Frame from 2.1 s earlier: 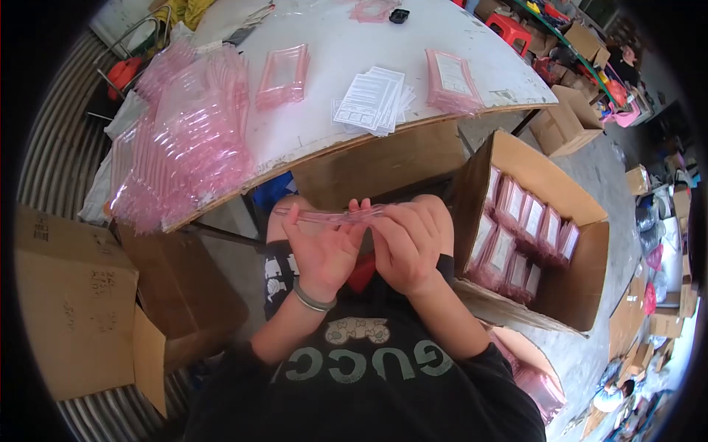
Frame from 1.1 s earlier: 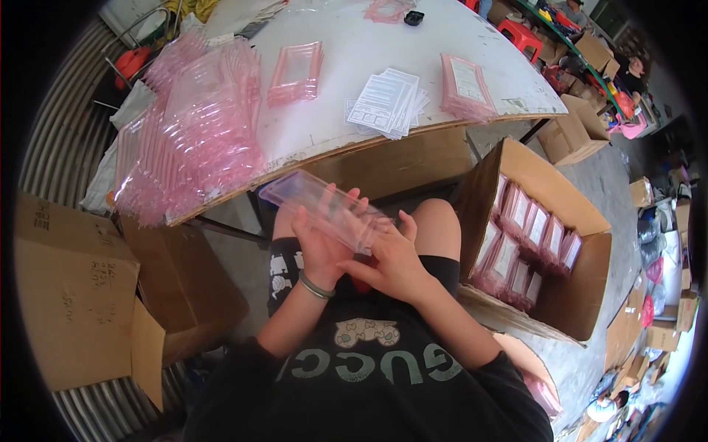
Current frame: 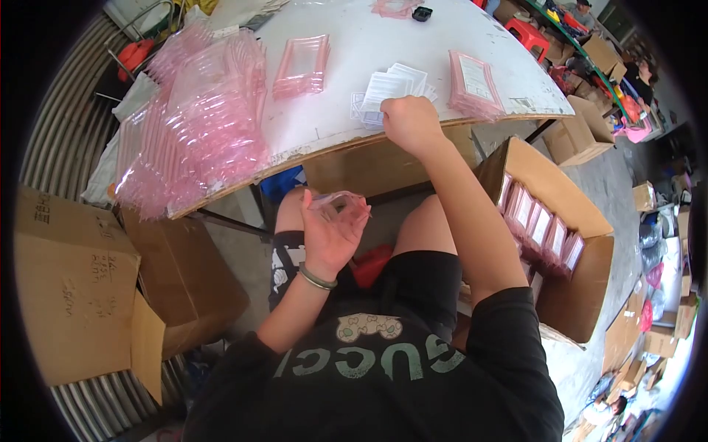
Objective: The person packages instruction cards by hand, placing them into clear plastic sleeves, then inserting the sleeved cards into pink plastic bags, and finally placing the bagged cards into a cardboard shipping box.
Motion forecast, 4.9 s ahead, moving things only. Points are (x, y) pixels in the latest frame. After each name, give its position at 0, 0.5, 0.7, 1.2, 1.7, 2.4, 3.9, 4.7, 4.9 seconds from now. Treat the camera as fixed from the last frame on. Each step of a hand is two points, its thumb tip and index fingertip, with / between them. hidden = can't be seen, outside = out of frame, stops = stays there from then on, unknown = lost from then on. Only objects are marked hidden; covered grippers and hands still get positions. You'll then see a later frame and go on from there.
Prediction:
white printed instruction card: (386, 93) (376, 164) (387, 219) (352, 223) (351, 217) (340, 197) hidden hidden hidden
clear pink plastic bag: (302, 64) (302, 64) (302, 64) (302, 64) (302, 64) (302, 64) (331, 158) (324, 158) (316, 157)
left hand: (303, 191)/(350, 195) (294, 194)/(338, 196) (302, 190)/(350, 195) (303, 191)/(349, 198) (312, 193)/(358, 192) (318, 203)/(360, 187) (272, 167)/(340, 150) (288, 144)/(349, 136) (284, 146)/(342, 136)
right hand: (392, 120)/(389, 122) (451, 175)/(448, 157) (435, 232)/(429, 214) (391, 236)/(394, 227) (386, 248)/(393, 242) (377, 242)/(372, 230) (383, 173)/(373, 158) (381, 224)/(365, 198) (371, 232)/(347, 200)

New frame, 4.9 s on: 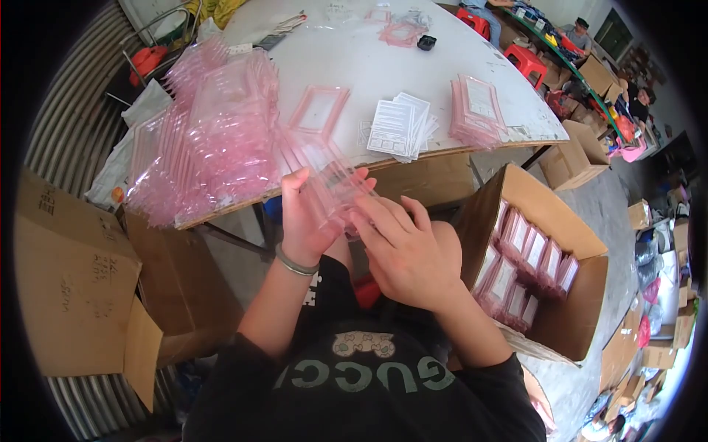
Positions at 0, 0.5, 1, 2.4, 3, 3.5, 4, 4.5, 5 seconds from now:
clear pink plastic bag: (326, 180) (353, 189) (352, 190) (335, 200) (337, 206) (345, 203) (342, 199) (350, 198) (355, 198)
white printed instruction card: (391, 127) (391, 127) (391, 127) (391, 123) (444, 109) (439, 258) (416, 267) (420, 268) (410, 266)
clear pink plastic bag: (324, 183) (349, 194) (347, 195) (334, 205) (335, 211) (343, 207) (340, 204) (347, 202) (352, 202)
left hand: (299, 167)/(352, 161) (320, 178)/(368, 169) (327, 180)/(374, 174) (299, 181)/(348, 172) (299, 184)/(350, 178) (315, 187)/(363, 182) (308, 189)/(363, 186) (318, 185)/(367, 180) (319, 186)/(376, 180)
right hand: (377, 251)/(356, 221) (375, 243)/(387, 210) (367, 277)/(373, 209) (395, 157)/(394, 156) (489, 125)/(489, 121) (505, 277)/(520, 269) (469, 293)/(478, 277) (473, 295)/(476, 285) (454, 302)/(458, 288)

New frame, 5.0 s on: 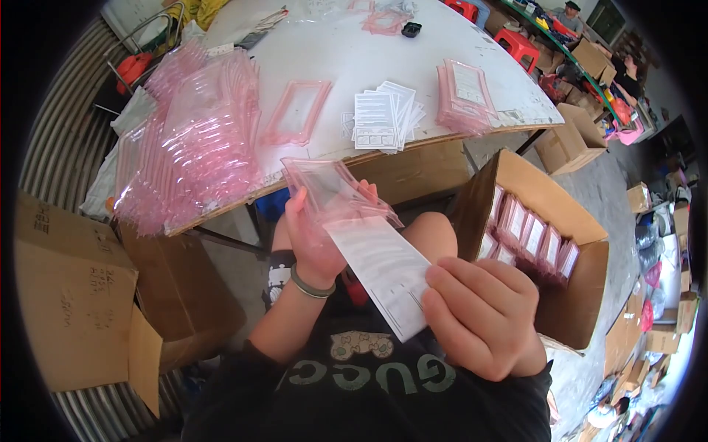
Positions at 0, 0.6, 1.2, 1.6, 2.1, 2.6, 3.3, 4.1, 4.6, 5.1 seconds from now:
clear pink plastic bag: (334, 197) (336, 208) (346, 203) (347, 208) (353, 205) (520, 252) (488, 257) stops
white printed instruction card: (384, 271) (341, 214) (350, 201) (352, 203) (357, 200) (520, 252) (489, 256) stops
clear pink plastic bag: (332, 200) (333, 210) (342, 206) (343, 212) (349, 212) (350, 222) (365, 225) (364, 231) (356, 228) (346, 227)
left hand: (296, 186)/(357, 176) (294, 202)/(358, 174) (315, 215)/(372, 175) (325, 208)/(377, 184) (329, 210)/(381, 190) (307, 204)/(370, 190) (336, 201)/(385, 204) (332, 203)/(371, 214) (327, 206)/(359, 215) (328, 210)/(353, 209)
right hand: (436, 307)/(438, 293) (397, 279)/(401, 262) (393, 277)/(384, 242) (395, 261)/(392, 233) (394, 252)/(395, 241) (534, 271)/(537, 269) (491, 250)/(493, 248) (391, 273)/(399, 251) (374, 268)/(380, 251) (355, 305)/(357, 256)

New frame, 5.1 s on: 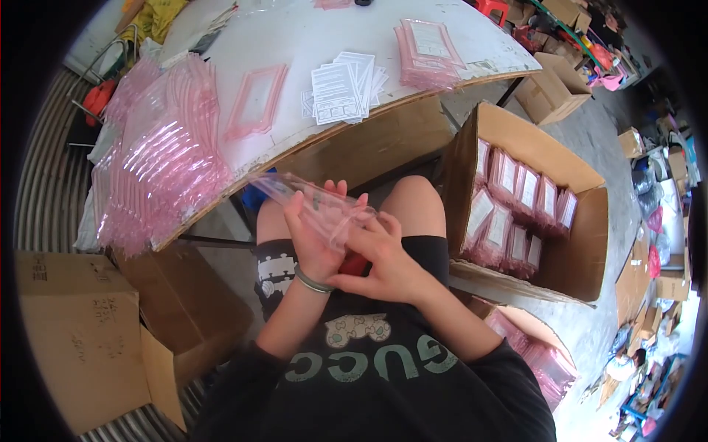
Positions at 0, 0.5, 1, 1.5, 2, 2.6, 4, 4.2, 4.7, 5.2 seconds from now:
clear pink plastic bag: (315, 207) (314, 208) (321, 211) (325, 213) (314, 209) (312, 210) (303, 201) (296, 203) (296, 207) (302, 208)
white printed instruction card: (335, 95) (335, 95) (335, 95) (335, 95) (345, 83) (368, 71) (345, 225) (329, 225) (300, 208) (301, 202)
left hand: (295, 192)/(321, 186) (294, 199)/(319, 174) (326, 216)/(322, 184) (299, 205)/(332, 199) (282, 204)/(325, 196) (279, 204)/(327, 197) (268, 199)/(319, 187) (265, 200)/(314, 188) (282, 212)/(314, 186) (277, 230)/(323, 179)
right hand: (338, 286)/(332, 235) (337, 298)/(325, 233) (338, 287)/(331, 222) (343, 150)/(345, 118) (358, 104)/(355, 104) (396, 113)/(393, 94) (407, 234)/(386, 211) (389, 234)/(370, 216) (351, 240)/(349, 223) (349, 267)/(329, 245)

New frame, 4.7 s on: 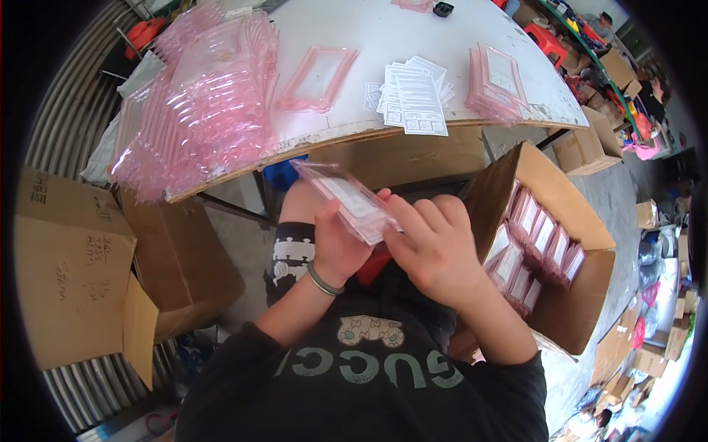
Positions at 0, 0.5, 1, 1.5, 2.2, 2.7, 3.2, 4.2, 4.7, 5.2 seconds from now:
clear pink plastic bag: (345, 199) (349, 201) (455, 260) (513, 273) (509, 267) stops
white printed instruction card: (352, 201) (354, 195) (468, 257) (516, 273) (512, 265) stops
clear pink plastic bag: hidden hidden hidden hidden hidden (278, 47) (338, 45) (292, 239) (303, 238) (297, 234)
left hand: (332, 200)/(368, 182) (330, 219)/(382, 179) (433, 289)/(445, 265) (335, 122)/(335, 100) (324, 100)/(316, 77) (336, 95)/(294, 73) (360, 96)/(298, 57) (257, 222)/(318, 207) (264, 219)/(328, 211) (280, 227)/(331, 205)
right hand: (402, 249)/(405, 232) (390, 273)/(377, 248) (489, 260)/(490, 245) (527, 268)/(527, 272) (524, 262)/(523, 264) (532, 246)/(544, 258) (474, 202)/(481, 181) (347, 261)/(348, 247) (333, 268)/(332, 254) (321, 323)/(312, 247)

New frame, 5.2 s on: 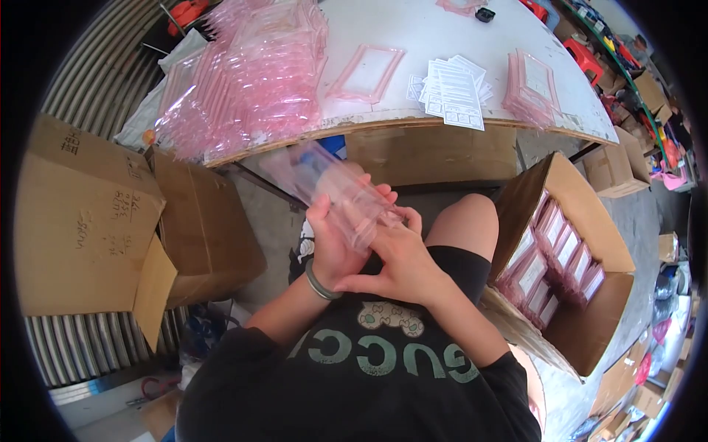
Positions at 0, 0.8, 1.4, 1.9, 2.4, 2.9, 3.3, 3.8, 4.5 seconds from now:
clear pink plastic bag: (335, 197) (358, 188) (352, 185) (356, 182) (358, 189) (371, 188) (380, 188) (566, 256) (531, 274)
white printed instruction card: (460, 99) (458, 99) (499, 70) (414, 228) (360, 187) (369, 187) (373, 182) (566, 253) (530, 275)
left hand: (318, 191)/(369, 178) (330, 172)/(385, 181) (317, 164)/(373, 170) (320, 159)/(381, 171) (346, 181)/(402, 184) (346, 187)/(410, 177) (342, 177)/(397, 171) (412, 112)/(403, 95) (383, 90)/(344, 64)
right hand: (345, 290)/(347, 213) (470, 123)/(470, 114) (532, 100)/(531, 90) (475, 251)/(473, 231) (405, 240)/(407, 217) (403, 244)/(412, 221) (421, 267)/(416, 236) (577, 251)/(577, 254) (544, 257)/(556, 266)

